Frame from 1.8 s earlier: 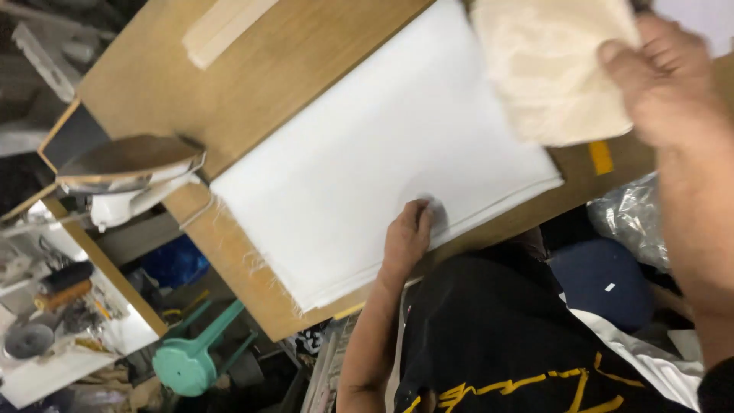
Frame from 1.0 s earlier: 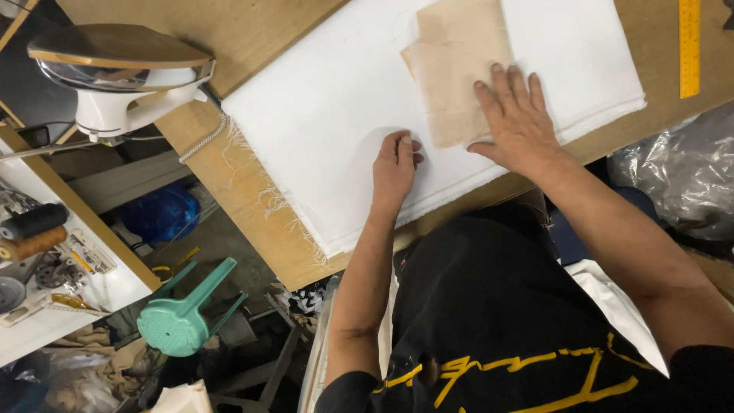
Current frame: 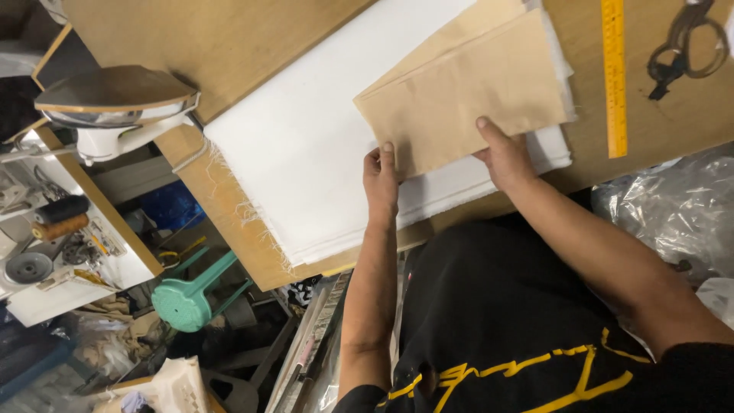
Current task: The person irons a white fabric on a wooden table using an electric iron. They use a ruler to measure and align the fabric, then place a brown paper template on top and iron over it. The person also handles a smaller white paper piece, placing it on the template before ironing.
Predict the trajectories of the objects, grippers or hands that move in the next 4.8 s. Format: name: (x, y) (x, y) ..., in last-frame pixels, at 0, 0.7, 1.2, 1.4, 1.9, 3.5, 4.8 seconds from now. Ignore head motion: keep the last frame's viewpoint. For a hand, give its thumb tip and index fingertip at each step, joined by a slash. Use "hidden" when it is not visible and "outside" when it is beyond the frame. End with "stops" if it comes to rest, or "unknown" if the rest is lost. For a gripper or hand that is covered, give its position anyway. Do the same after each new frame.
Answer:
white and chrome electric iron: (118, 112) (118, 112) (118, 112) (118, 112) (118, 112) (118, 112) (173, 143)
stack of beige fabric pieces: (464, 92) outside outside outside outside hidden hidden
left hand: (383, 145)/(382, 150) (418, 89)/(410, 73) (396, 139)/(397, 135) (395, 139)/(397, 135) (394, 140)/(396, 135) (394, 141)/(395, 133) (162, 159)/(147, 158)
right hand: (480, 123)/(489, 106) outside unknown

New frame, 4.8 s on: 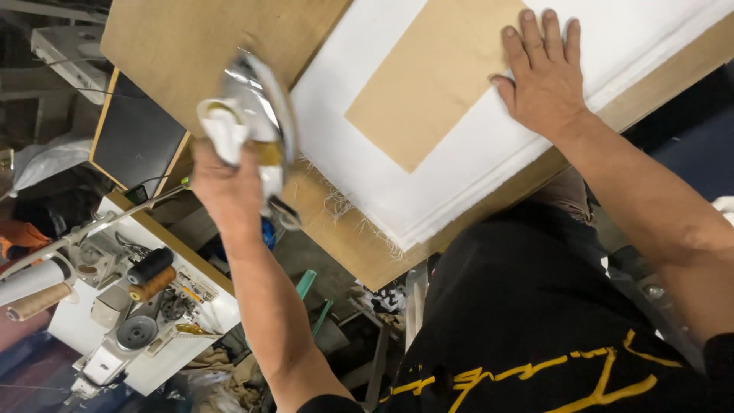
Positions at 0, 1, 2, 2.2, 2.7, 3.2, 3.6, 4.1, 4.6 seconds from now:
white and chrome electric iron: (252, 126) (462, 102) (484, 14) (452, 13) (439, 79) (373, 142) (417, 107) (495, 14) (440, 122)
left hand: (248, 145)/(232, 149) (485, 128)/(439, 121) (509, 13)/(453, 23) outside/(423, 8) (458, 82)/(412, 87) (385, 144)/(357, 152) (434, 120)/(397, 103) (533, 16)/(476, 24) (475, 135)/(429, 135)
right hand: (492, 76)/(508, 27) (553, 41)/outside (556, 59)/(562, 13) (527, 74)/(530, 28) (531, 71)/(532, 24) (533, 67)/(537, 24) (543, 64)/(548, 16) (609, 36)/(610, 4) (564, 14)/(554, 12)

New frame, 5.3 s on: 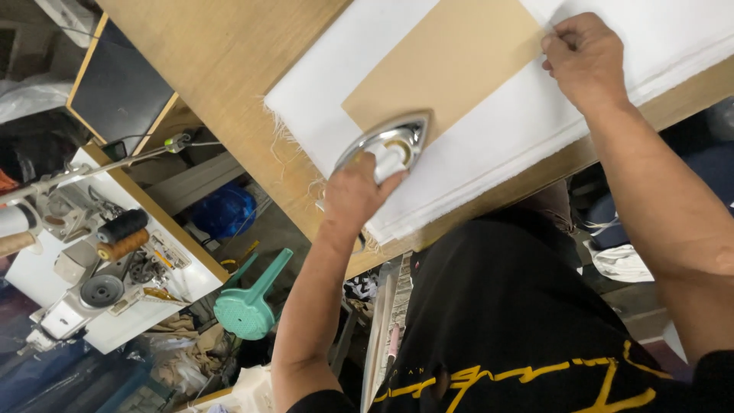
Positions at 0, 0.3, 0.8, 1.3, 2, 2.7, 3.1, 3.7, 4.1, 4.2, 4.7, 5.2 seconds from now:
white and chrome electric iron: (384, 155) (423, 125) (489, 59) (407, 107) (309, 125) (129, 53) (159, 83) (162, 79) (162, 79) (162, 79) (162, 79) (205, 78)
tan fabric rectangle: (445, 69) (445, 69) (445, 69) (445, 69) (445, 69) (445, 69) (445, 69) (449, 65) (469, 133) (463, 126) (439, 82) (439, 82)
left hand: (404, 172)/(368, 169) (459, 144)/(418, 137) (544, 70)/(491, 68) (438, 122)/(396, 120) (320, 125)/(290, 132) (151, 89)/(139, 80) (179, 107)/(171, 98) (415, 141)/(407, 131) (393, 166)/(398, 164) (372, 145)/(374, 146) (213, 123)/(190, 132) (199, 93)/(183, 102)
right hand: (548, 39)/(551, 36) (558, 35)/(558, 28) (607, 34)/(600, 22) (563, 33)/(562, 12) (553, 43)/(561, 24) (554, 42)/(555, 33) (538, 45)/(545, 34) (546, 43)/(536, 24) (567, 38)/(564, 31) (532, 28)/(531, 18) (550, 12)/outside (477, 48)/(481, 5)

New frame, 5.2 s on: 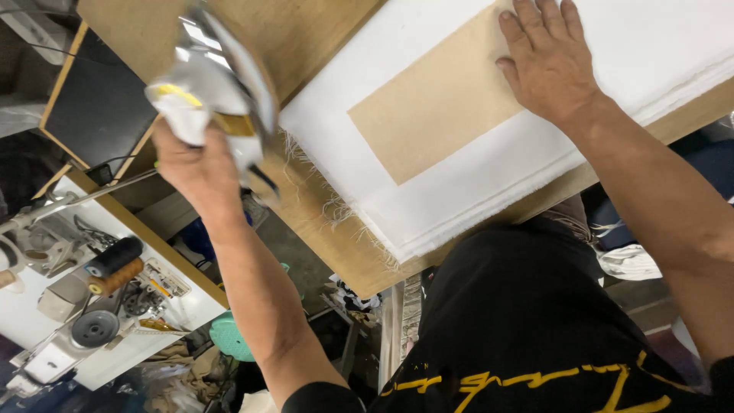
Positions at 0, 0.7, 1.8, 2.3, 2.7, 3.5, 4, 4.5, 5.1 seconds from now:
white and chrome electric iron: (220, 101) (416, 76) (368, 132) (376, 104) (306, 127) (180, 96) (173, 98) stops
tan fabric rectangle: (442, 98) (442, 98) (442, 98) (442, 98) (442, 98) (458, 103) (466, 114) (461, 53) (465, 64)
left hand: (215, 118)/(197, 128) (442, 93)/(398, 85) (391, 146)/(350, 149) (400, 117)/(359, 111) (296, 142)/(276, 132) (189, 129)/(174, 118) (371, 118)/(371, 95) (381, 137)/(385, 131) (461, 171)/(447, 142)
right hand: (502, 59)/(508, 15) (521, 41)/outside unknown

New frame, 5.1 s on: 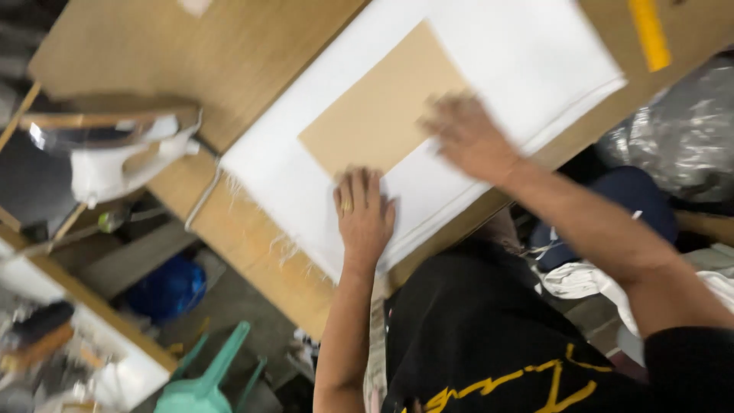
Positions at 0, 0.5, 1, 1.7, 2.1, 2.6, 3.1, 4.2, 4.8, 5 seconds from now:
white paper strip: hidden hidden hidden hidden hidden hidden outside (439, 143) (409, 144) (388, 126)
left hand: (393, 199)/(375, 173) (402, 195)/(377, 169) (478, 173)/(466, 162) (471, 168)/(461, 162) (466, 168)/(459, 163) (464, 167)/(458, 164) (609, 94)/(560, 47) (417, 187)/(387, 173) (366, 188)/(360, 180) (345, 167)/(337, 156)
right hand: (432, 143)/(426, 130) (476, 113)/(472, 79) outside outside outside unknown

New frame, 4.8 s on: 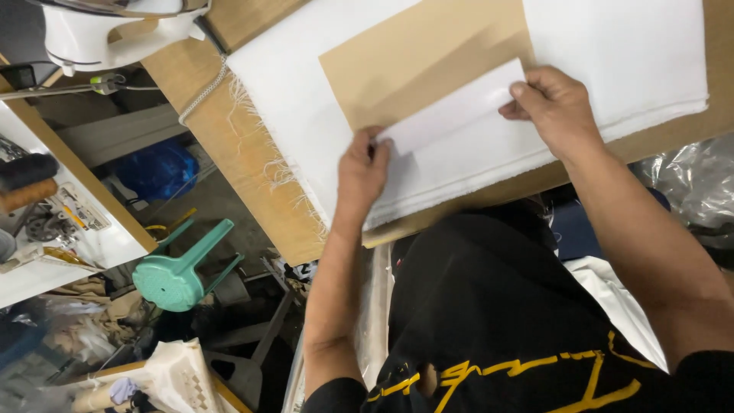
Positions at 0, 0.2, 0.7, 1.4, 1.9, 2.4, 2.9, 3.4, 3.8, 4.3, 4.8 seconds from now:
white and chrome electric iron: (115, 29) (115, 29) (115, 29) (115, 29) (115, 29) (115, 29) (115, 29) (115, 29) (115, 29) outside (196, 82)
white paper strip: (451, 108) (432, 79) (429, 73) (427, 72) (423, 65) (414, 38) (413, 34) (410, 31) (409, 48) stops
left hand: (388, 142)/(384, 130) (371, 111)/(366, 95) (371, 105)/(365, 98) (370, 126)/(369, 103) (359, 99)/(360, 95) (354, 84)/(350, 89) (354, 78)/(350, 84) (352, 83)/(343, 80) (209, 93)/(179, 91) (119, 34)/(99, 16) (197, 82)/(175, 74)
right hand: (516, 87)/(513, 87) (507, 60)/(506, 56) (498, 59)/(493, 58) (509, 65)/(494, 58) (505, 50)/(498, 42) (490, 16)/(497, 4) (490, 13)/outside (422, 78)/(432, 48) (402, 69)/(434, 43) (415, 74)/(438, 45) (412, 71)/(437, 42)

